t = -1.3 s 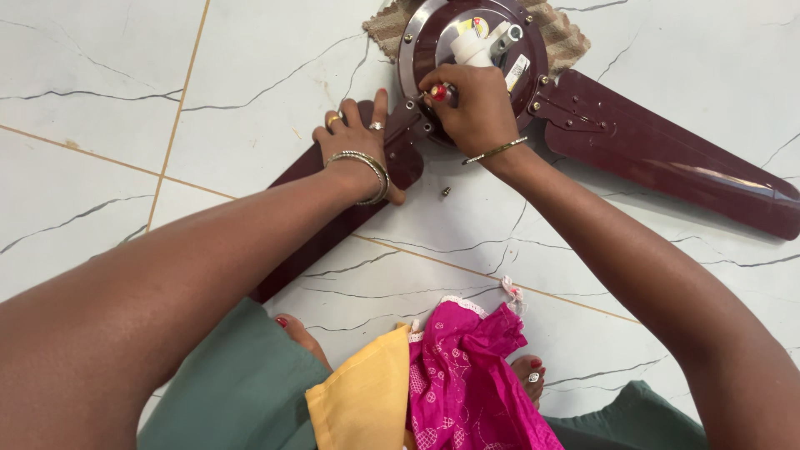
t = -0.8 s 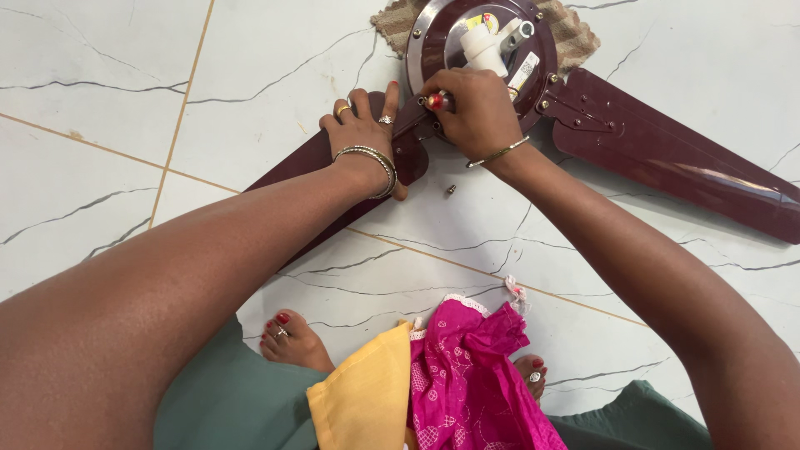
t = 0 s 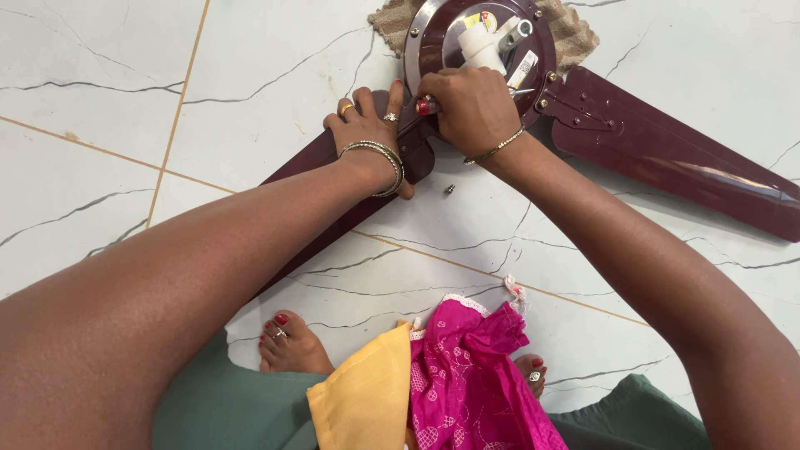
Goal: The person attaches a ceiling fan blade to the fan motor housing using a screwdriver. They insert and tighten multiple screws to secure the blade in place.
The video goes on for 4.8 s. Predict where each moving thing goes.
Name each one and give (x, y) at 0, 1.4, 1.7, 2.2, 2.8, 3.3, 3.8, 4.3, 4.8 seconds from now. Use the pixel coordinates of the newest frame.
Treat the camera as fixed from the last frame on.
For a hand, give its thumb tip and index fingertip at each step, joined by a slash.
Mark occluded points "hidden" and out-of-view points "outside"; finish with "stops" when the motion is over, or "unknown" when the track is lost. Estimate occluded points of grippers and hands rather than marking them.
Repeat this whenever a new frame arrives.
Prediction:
screwdriver with clear handle and red cap: (426, 106) (443, 39) (448, 59) (431, 36) (431, 65) (426, 52) (429, 92) (432, 94) (441, 82)
right hand: (435, 96)/(425, 94) (432, 66)/(435, 45) (424, 27)/(434, 21) (413, 50)/(419, 36) (421, 79)/(436, 53) (435, 97)/(433, 84) (439, 98)/(452, 85) (443, 96)/(457, 88) (442, 85)/(462, 63)

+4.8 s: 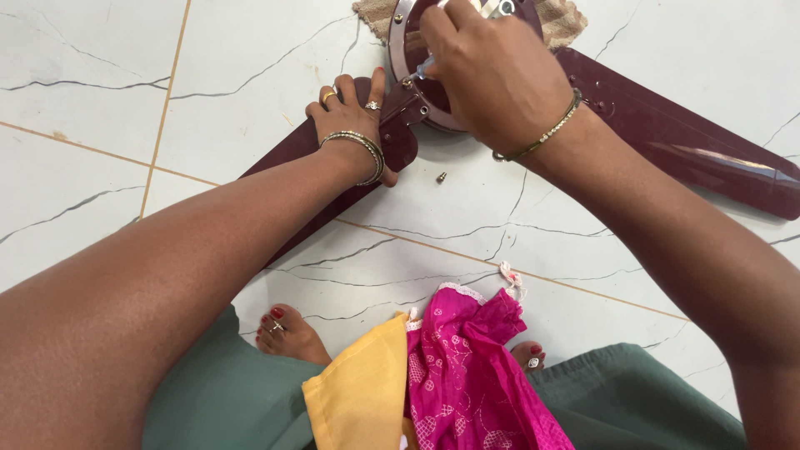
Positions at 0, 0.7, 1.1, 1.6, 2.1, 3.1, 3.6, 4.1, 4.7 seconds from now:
right hand: (428, 70)/(446, 47) (432, 82)/(436, 56) (420, 67)/(436, 57) (425, 70)/(449, 56) (454, 70)/(447, 64) (443, 49)/(449, 52) (440, 55)/(449, 56) (441, 49)/(451, 51) (434, 70)/(434, 49)

